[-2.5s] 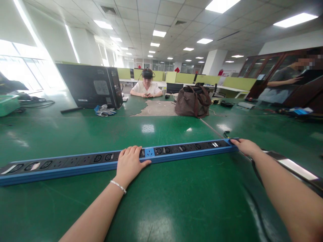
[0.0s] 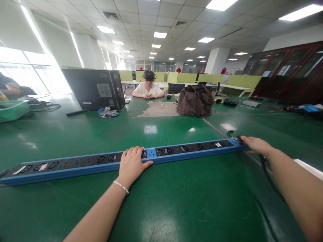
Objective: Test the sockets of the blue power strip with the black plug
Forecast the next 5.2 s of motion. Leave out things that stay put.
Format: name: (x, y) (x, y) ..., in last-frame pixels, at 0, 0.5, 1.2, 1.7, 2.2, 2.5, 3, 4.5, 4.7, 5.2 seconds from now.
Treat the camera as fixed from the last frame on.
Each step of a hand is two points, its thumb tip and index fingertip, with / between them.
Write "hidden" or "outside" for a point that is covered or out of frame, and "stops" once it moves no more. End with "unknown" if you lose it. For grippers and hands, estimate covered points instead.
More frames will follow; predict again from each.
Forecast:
black plug with cable: (242, 139) (246, 134) (233, 141) (231, 142) (231, 142) (232, 142) (231, 142) hidden (228, 136) (213, 141)
right hand: (239, 138)/(239, 141) (246, 133)/(244, 138) (230, 139)/(233, 144) (227, 141)/(231, 145) stops

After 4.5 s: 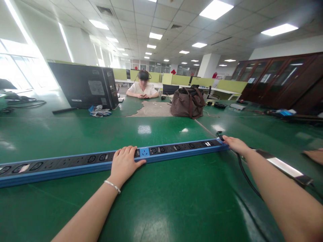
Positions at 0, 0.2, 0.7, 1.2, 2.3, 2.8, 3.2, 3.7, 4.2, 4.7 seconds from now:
black plug with cable: hidden (217, 136) (203, 140) (202, 142) (201, 143) stops

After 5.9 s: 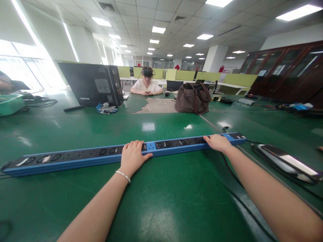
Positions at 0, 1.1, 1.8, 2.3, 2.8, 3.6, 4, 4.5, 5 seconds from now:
black plug with cable: (206, 138) hidden (184, 138) (178, 140) stops

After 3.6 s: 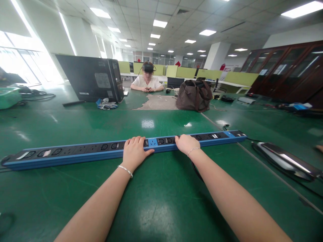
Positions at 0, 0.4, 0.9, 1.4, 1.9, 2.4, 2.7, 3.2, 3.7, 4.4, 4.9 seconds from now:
black plug with cable: (177, 139) (177, 139) (177, 138) (178, 138) (177, 137) (177, 138) (177, 137) (178, 138) (184, 130) (177, 133) (183, 125)
right hand: (176, 137)/(180, 142) (176, 137)/(181, 143) (176, 136)/(181, 141) (177, 136)/(181, 142) (176, 136)/(180, 141) (176, 136)/(180, 141) (176, 136)/(181, 142) (176, 136)/(181, 142) (183, 128)/(184, 138) (176, 131)/(180, 140) (183, 125)/(184, 131)

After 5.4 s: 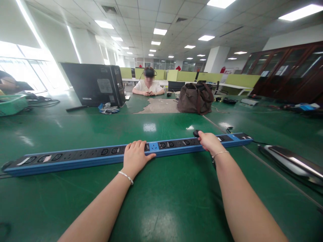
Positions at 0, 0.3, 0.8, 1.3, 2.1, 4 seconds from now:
black plug with cable: (197, 133) (210, 138) (211, 139) (210, 138) (210, 139) (222, 133)
right hand: (197, 133)/(197, 141) (210, 136)/(211, 145) (210, 136)/(214, 141) (209, 137)/(208, 138) (209, 137)/(208, 138) (225, 131)/(225, 137)

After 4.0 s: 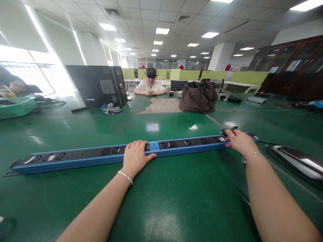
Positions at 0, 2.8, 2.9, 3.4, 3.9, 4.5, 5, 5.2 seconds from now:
black plug with cable: (225, 132) (234, 137) (234, 136) (234, 136) (235, 137) (235, 137) (236, 130) (251, 126)
right hand: (228, 131)/(229, 136) (234, 135)/(236, 133) (234, 135)/(236, 133) (235, 135)/(236, 135) (232, 135)/(239, 137) (233, 136)/(237, 140) (241, 129)/(239, 133) (251, 127)/(251, 129)

